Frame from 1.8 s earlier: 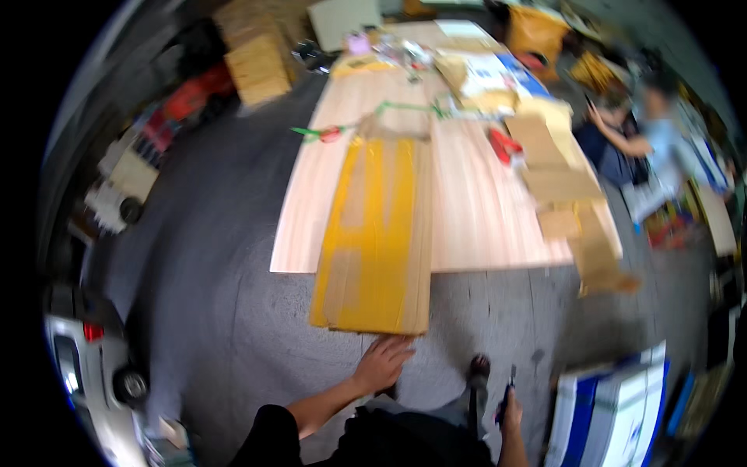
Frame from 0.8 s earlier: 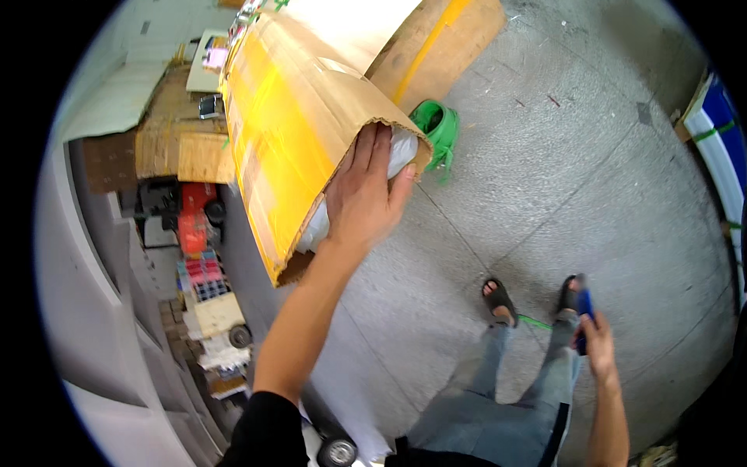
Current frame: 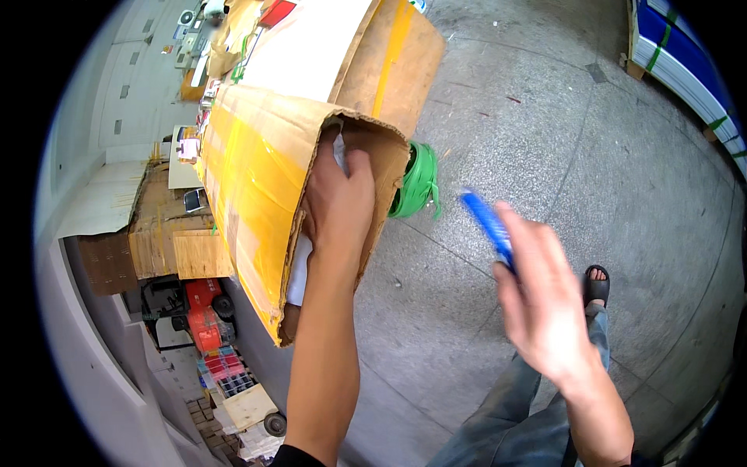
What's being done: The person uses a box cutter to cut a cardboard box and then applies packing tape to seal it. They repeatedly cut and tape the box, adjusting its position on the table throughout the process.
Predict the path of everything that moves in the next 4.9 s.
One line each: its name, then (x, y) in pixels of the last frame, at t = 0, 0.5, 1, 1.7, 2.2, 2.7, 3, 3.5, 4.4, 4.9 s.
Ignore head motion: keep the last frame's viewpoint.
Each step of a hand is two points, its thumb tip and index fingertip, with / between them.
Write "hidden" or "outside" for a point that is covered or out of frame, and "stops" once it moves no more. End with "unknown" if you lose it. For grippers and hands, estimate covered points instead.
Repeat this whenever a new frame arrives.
cardboard box with yellow tape: (280, 193) (275, 189) (281, 191) (275, 187) (295, 185) (268, 202) (305, 199) (268, 193) (271, 185) (269, 181)
blue box cutter: (490, 228) (378, 159) (376, 160) hidden hidden (565, 317) (432, 246) (335, 166) (367, 183) (379, 180)
left hand: (346, 147)/(330, 128) (342, 156)/(338, 135) (341, 157)/(335, 137) (350, 156)/(349, 142) (347, 161)/(343, 169) (354, 176)/(334, 141) (213, 249)/(236, 212) (251, 80)/(281, 87) (262, 96)/(281, 112) (269, 97)/(288, 109)
right hand: (508, 271)/(506, 206) (392, 194)/(388, 156) (393, 198)/(388, 160) (386, 179)/(383, 145) (555, 222)/(546, 170) (572, 318)/(561, 312) (445, 259)/(427, 228) (346, 166)/(328, 143) (359, 145)/(343, 165) (374, 147)/(347, 157)

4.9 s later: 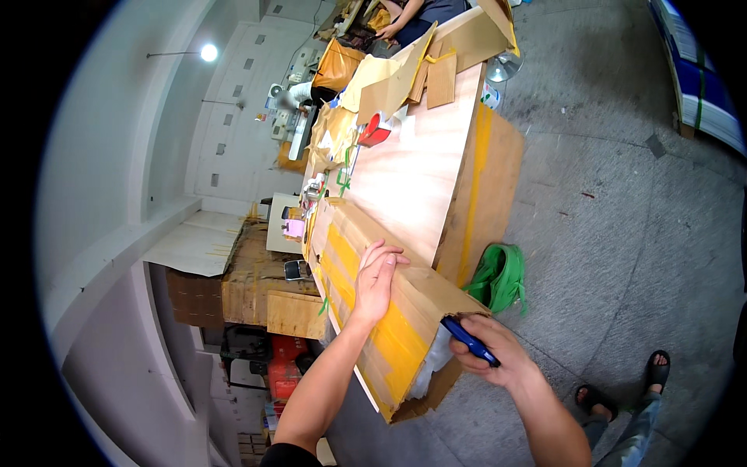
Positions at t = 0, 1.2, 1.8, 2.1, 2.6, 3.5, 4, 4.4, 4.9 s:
cardboard box with yellow tape: (391, 315) (400, 328) (422, 339) (419, 338) (386, 316) (382, 299) (395, 306) (386, 333) (392, 331)
blue box cutter: (469, 341) (535, 407) (400, 400) (390, 400) (413, 428) (436, 411) (473, 466) (488, 417) (562, 411)
left hand: (391, 259)/(405, 265) (429, 378)/(391, 363) (450, 392)/(423, 377) (451, 398)/(430, 383) (464, 403)/(454, 389) (377, 334)/(359, 314) (376, 330)/(358, 311) (404, 425)/(399, 405) (414, 358)/(421, 348)
right hand: (468, 320)/(450, 323) (531, 424)/(532, 407) (405, 407)/(408, 399) (394, 408)/(395, 407) (403, 399)/(401, 390) (418, 401)/(423, 403) (478, 456)/(469, 442) (491, 433)/(496, 408) (554, 427)/(568, 402)

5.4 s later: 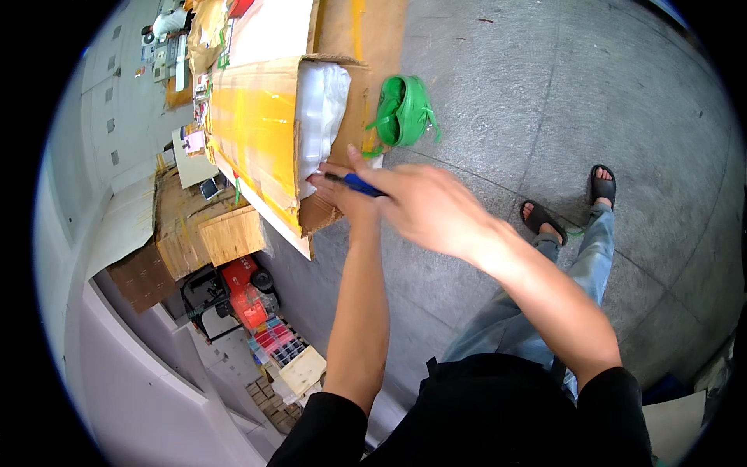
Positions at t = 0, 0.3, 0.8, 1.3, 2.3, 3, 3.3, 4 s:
cardboard box with yellow tape: (274, 128) (278, 130) (282, 148) (277, 159) (276, 157) (276, 141) stops
blue box cutter: (357, 183) hidden hidden hidden (319, 186) (317, 191) stops
left hand: (351, 149)/(316, 169) (387, 147)/(361, 152) (396, 162)/(363, 151) (394, 165)/(365, 153) (425, 240)/(407, 213) (245, 155)/(248, 159) stops
right hand: (393, 199)/(368, 167) (333, 188)/(331, 185) (340, 179)/(333, 178) (337, 173)/(320, 176) (334, 168)/(316, 175) (344, 201)/(338, 200) (334, 193)/(327, 188) (343, 204)/(338, 203)

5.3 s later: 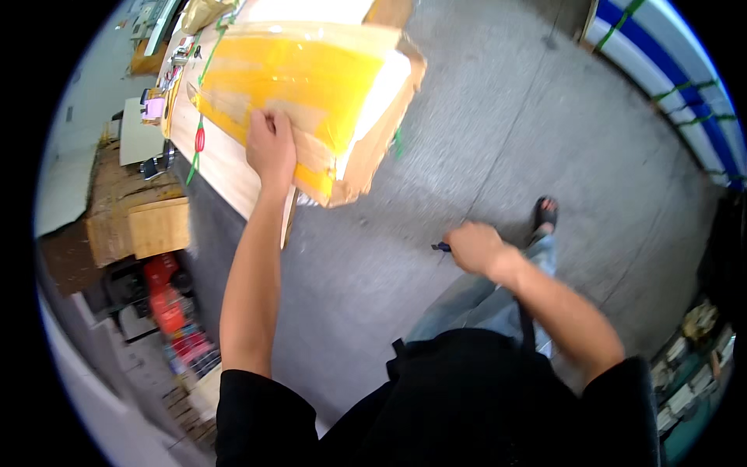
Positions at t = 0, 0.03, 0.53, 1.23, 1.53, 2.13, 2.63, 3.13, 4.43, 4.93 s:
cardboard box with yellow tape: (309, 99) (305, 97) (293, 78) (288, 95) (294, 94) (281, 79) (277, 80) (303, 93) (276, 95) (276, 96)
blue box cutter: (444, 246) (452, 238) (517, 144) outside outside stops
left hand: (275, 107)/(272, 114) (276, 111)/(271, 118) (292, 111)/(285, 115) (274, 201)/(281, 193) (314, 182)/(320, 177) (294, 158)/(289, 146) (317, 144)/(305, 144) (286, 152)/(284, 145) (343, 124)/(321, 151) (380, 122)/(370, 156)
right hand: (447, 245)/(446, 243) (462, 249)/(461, 246) (519, 128)/(510, 145) outside (359, 21)/(336, 17) (343, 102)/(323, 96) (344, 101)/(326, 93) (360, 56)/(350, 46) (311, 49)/(277, 57) (297, 105)/(269, 123)

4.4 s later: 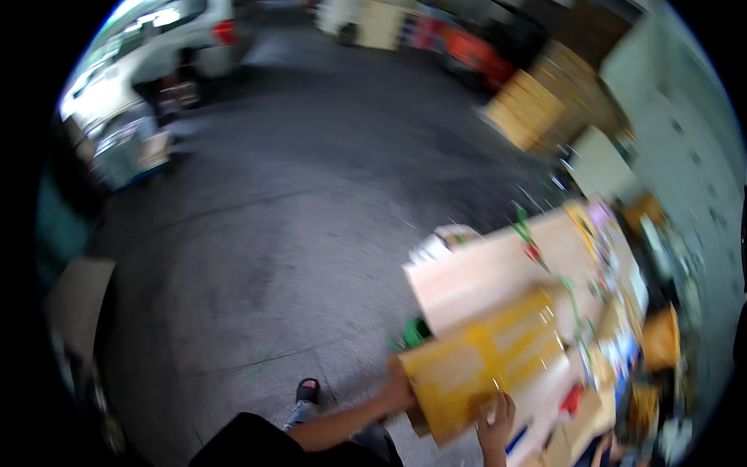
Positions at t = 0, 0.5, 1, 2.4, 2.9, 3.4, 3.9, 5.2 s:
cardboard box with yellow tape: (484, 362) (486, 357) (481, 350) (485, 363) (482, 368) (492, 366) (504, 362) (496, 357)
left hand: (429, 386)/(429, 363) (413, 394)/(402, 373) (440, 385)/(431, 359) (457, 398)/(454, 372) (452, 403)/(456, 381) (441, 375)/(461, 337) (435, 377)/(464, 335) (410, 344)/(411, 326)
right hand: (478, 407)/(495, 390) (464, 370)/(475, 349) (464, 367)/(474, 343) (462, 382)/(473, 345) (444, 386)/(463, 346) (447, 380)/(472, 347) (451, 420)/(493, 391) (448, 395)/(485, 374)

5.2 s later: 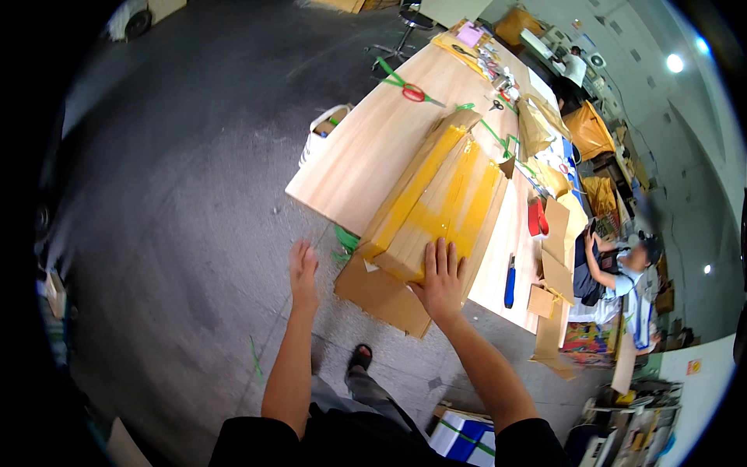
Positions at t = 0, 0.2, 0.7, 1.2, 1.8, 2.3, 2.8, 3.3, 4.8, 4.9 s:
cardboard box with yellow tape: (432, 216) (429, 223) (423, 223) (427, 228) (435, 225) (431, 218) (436, 221) (437, 208) (425, 238) (421, 243)
red packing tape dispenser: (537, 217) (537, 217) (537, 217) (537, 217) (537, 217) (537, 217) (537, 217) (537, 217) (351, 282) (346, 284)
left hand: (336, 262)/(325, 243) (369, 306)/(373, 296) (384, 295)/(386, 288) (392, 296)/(396, 305) (396, 276)/(369, 277) (405, 261)/(363, 278) (400, 258)/(360, 272) (378, 280)/(366, 270) (411, 245)/(374, 261) (411, 243)/(375, 260)
right hand: (411, 284)/(431, 242) (414, 280)/(434, 240) (409, 281)/(421, 238) (404, 290)/(414, 249) (440, 287)/(411, 254) (435, 280)/(408, 255) (381, 270)/(369, 266) (436, 262)/(433, 250) (332, 297)/(318, 280) (321, 302)/(316, 289)

